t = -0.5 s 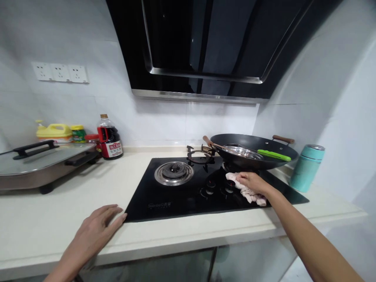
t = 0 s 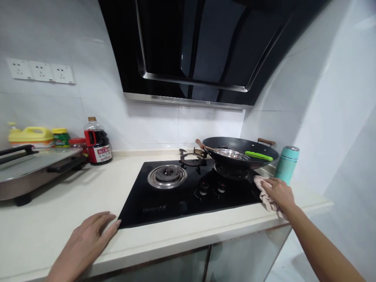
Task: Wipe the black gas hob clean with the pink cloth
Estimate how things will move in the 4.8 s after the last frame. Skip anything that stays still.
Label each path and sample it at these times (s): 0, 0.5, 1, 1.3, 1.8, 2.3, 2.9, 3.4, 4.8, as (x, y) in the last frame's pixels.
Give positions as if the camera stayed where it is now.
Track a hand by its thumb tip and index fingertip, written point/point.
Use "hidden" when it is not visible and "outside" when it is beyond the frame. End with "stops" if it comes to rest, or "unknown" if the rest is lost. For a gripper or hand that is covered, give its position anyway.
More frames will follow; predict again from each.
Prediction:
pink cloth: (267, 196) (240, 202) (255, 205) (276, 196) (250, 197) (230, 186) (232, 214) (224, 209) (195, 186)
right hand: (262, 183)/(261, 182) (235, 198)/(234, 189) (253, 199)/(249, 191) (272, 186)/(273, 184) (242, 187)/(239, 180) (222, 178)/(216, 174) (225, 204)/(224, 200) (212, 185)/(208, 185) (182, 180)/(182, 180)

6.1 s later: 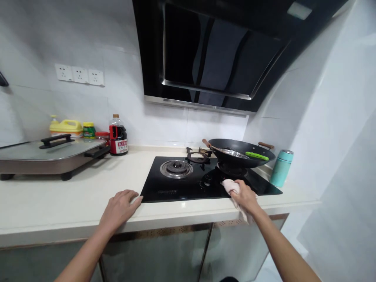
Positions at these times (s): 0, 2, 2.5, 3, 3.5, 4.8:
pink cloth: (236, 194) (243, 197) (230, 190) (246, 185) hidden (255, 194)
right hand: (232, 191)/(234, 182) (246, 183)/(243, 185) (227, 191)/(226, 185) (243, 184)/(244, 180) unknown

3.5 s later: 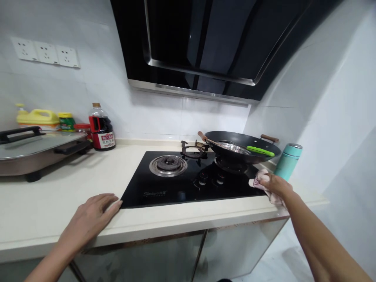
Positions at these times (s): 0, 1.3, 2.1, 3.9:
pink cloth: hidden (256, 194) (137, 218) (165, 199)
left hand: (120, 202)/(117, 200) (120, 202)/(120, 202) (117, 201)/(118, 205) (107, 198)/(116, 202)

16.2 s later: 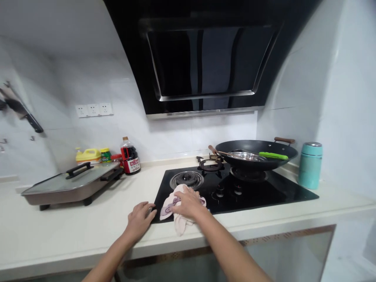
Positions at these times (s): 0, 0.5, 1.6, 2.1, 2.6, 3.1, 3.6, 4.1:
pink cloth: (180, 208) (219, 217) hidden (226, 183) (228, 187) (215, 182) (196, 194) (244, 200)
left hand: (153, 210)/(154, 206) (153, 216)/(155, 208) stops
right hand: (169, 209)/(174, 196) (220, 212)/(216, 207) unknown

